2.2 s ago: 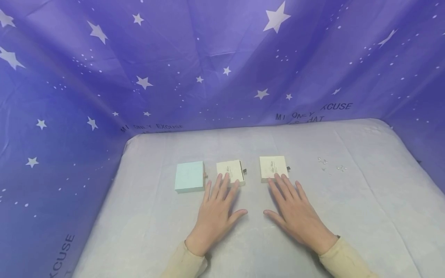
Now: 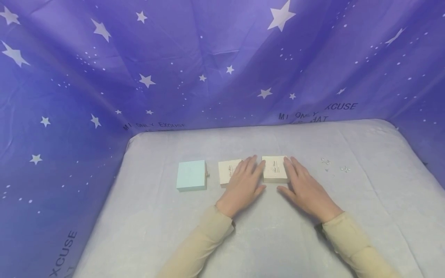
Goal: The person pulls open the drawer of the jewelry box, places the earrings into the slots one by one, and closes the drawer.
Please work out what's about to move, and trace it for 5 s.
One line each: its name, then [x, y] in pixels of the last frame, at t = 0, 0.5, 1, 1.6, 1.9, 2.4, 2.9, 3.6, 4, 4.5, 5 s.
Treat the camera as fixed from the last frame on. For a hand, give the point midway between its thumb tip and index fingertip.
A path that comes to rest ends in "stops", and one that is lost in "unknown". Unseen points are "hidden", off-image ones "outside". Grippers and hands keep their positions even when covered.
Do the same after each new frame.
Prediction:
cream jewelry box with drawer: [275, 168] [275, 168] [276, 168] [278, 168] [278, 169] [278, 172] [277, 176] [276, 182] [275, 185] [273, 188] [271, 194]
left hand: [271, 174] [273, 170] [275, 168] [276, 169] [277, 170] [276, 173] [276, 179] [274, 185] [274, 189] [272, 192] [271, 196]
right hand: [288, 173] [288, 173] [288, 171] [289, 171] [290, 171] [289, 175] [288, 179] [288, 185] [288, 188] [287, 191] [285, 196]

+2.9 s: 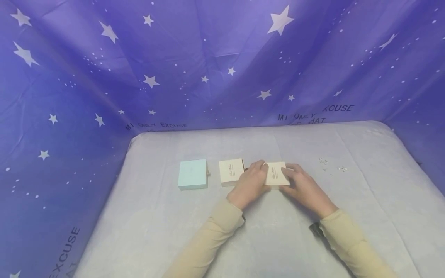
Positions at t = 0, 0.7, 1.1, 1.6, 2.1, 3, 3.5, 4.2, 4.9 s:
cream jewelry box with drawer: [277, 175] [275, 180] [275, 183] [273, 186] [271, 191] [267, 196] stops
left hand: [275, 177] [274, 184] [273, 187] [272, 190] [271, 194] [267, 201] stops
right hand: [287, 178] [287, 183] [287, 187] [286, 190] [284, 194] [280, 200] [282, 196] [286, 193] [286, 195]

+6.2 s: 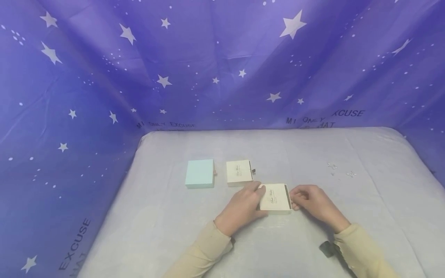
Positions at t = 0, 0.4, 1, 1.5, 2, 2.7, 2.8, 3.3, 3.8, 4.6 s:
right hand: [297, 198] [299, 199] [305, 199] [311, 200] [316, 200] [316, 196] [316, 194] [323, 176] [334, 164] [340, 165]

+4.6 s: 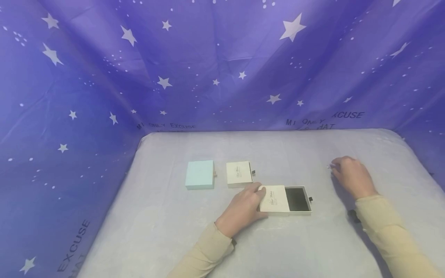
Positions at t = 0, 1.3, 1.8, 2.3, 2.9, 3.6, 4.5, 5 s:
small silver earring: hidden [331, 168] [332, 167] [330, 167] [324, 169] [311, 179] [298, 192] [295, 195]
right hand: [340, 167] [339, 171] [341, 168] [339, 166] [332, 170] [320, 181] [306, 194] [303, 198]

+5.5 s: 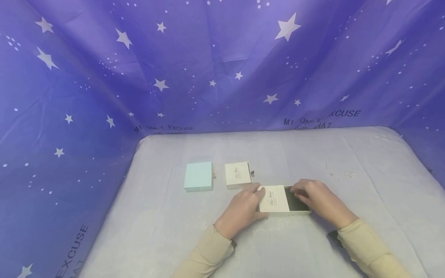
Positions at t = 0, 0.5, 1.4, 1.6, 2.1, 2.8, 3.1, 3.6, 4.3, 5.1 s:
small silver earring: [327, 166] [327, 166] hidden hidden hidden hidden [324, 168] [325, 170] [323, 168] [310, 180]
right hand: [301, 196] [300, 198] [312, 179] [321, 171] [330, 166] [332, 171] [332, 171] [334, 172] [331, 169] [317, 180]

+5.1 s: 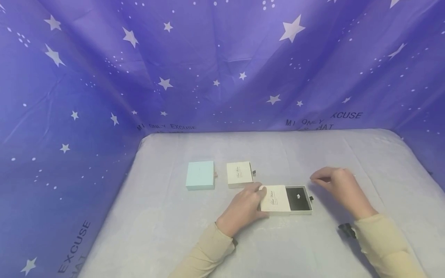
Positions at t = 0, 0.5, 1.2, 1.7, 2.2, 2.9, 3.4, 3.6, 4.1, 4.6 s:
small silver earring: [311, 180] [298, 190] [290, 195] stops
right hand: [319, 180] [305, 191] [297, 197] [295, 199] [294, 202] [296, 200] [307, 190] [312, 188] [317, 193] [316, 199]

